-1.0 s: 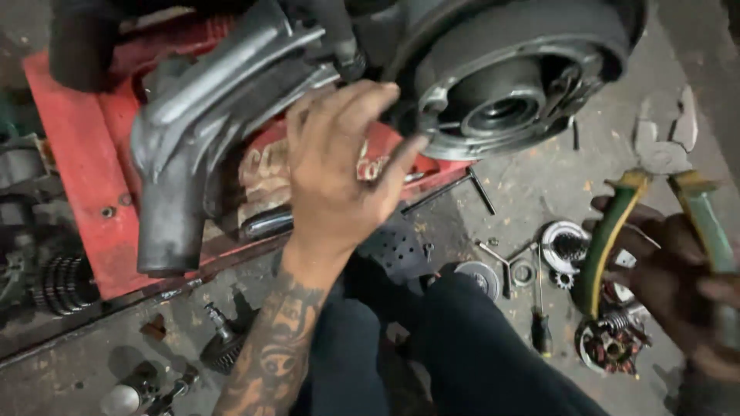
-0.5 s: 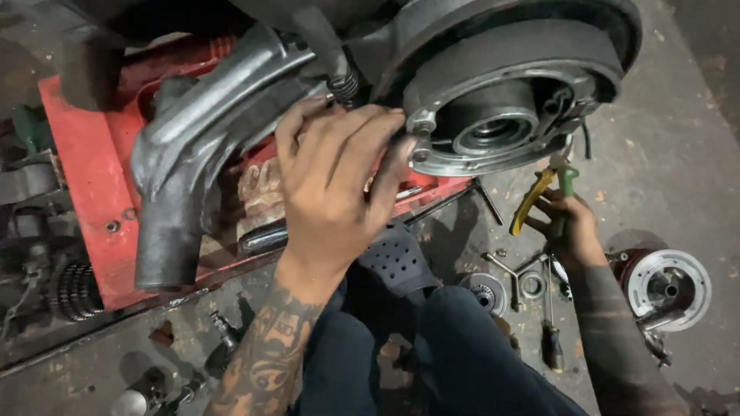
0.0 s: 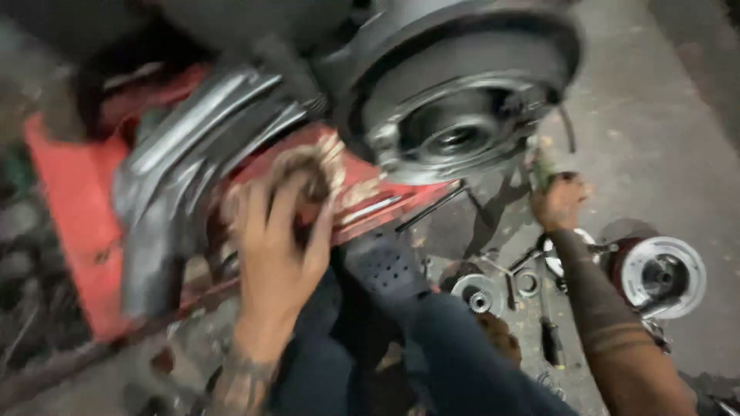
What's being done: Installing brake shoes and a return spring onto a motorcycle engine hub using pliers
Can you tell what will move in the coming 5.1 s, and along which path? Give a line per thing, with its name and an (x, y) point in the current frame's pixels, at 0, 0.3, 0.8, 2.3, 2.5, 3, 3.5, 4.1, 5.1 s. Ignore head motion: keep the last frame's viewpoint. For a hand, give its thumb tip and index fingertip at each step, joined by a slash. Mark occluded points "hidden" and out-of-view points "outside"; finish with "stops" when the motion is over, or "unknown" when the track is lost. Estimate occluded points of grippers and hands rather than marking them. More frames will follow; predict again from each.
green and yellow combination pliers: (541, 165) (532, 178) (526, 174) stops
red-handled needle-nose pliers: hidden (417, 282) (417, 282) (417, 282) (399, 280) (416, 338) (512, 228) (467, 232) (477, 232)
large black-handled screwdriver: (345, 217) (345, 217) (345, 217) (345, 217) (345, 217) (345, 217) (345, 217) (345, 217) (315, 286)
left hand: (328, 203)/(309, 167) (339, 219)/(329, 182) (360, 224)/(359, 199) (267, 370)/(263, 347) (266, 378)/(259, 351) (246, 389)/(242, 358) (236, 412)/(227, 374) (253, 370)/(253, 335) (231, 345)/(231, 305)
right hand: (539, 187)/(549, 183) (529, 208)/(554, 190) (468, 280)/(475, 259) (431, 330)/(431, 289) (413, 318)/(410, 282) (436, 346)/(433, 341) (513, 266)/(506, 232) (447, 256)/(435, 228) (339, 276)/(313, 233)

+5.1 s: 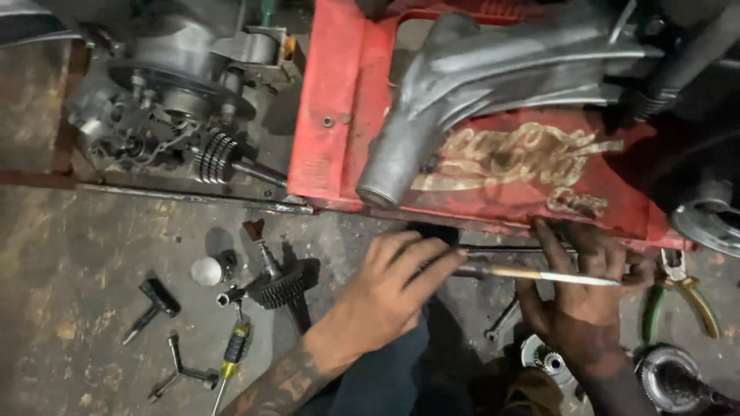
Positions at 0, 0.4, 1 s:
large black-handled screwdriver: (486, 270) (488, 202) (548, 333)
left hand: (429, 284)/(461, 250) (459, 236)/(490, 185) (542, 350)/(583, 346)
right hand: (522, 276)/(538, 224) (527, 309)/(541, 280) (601, 346)/(587, 335)

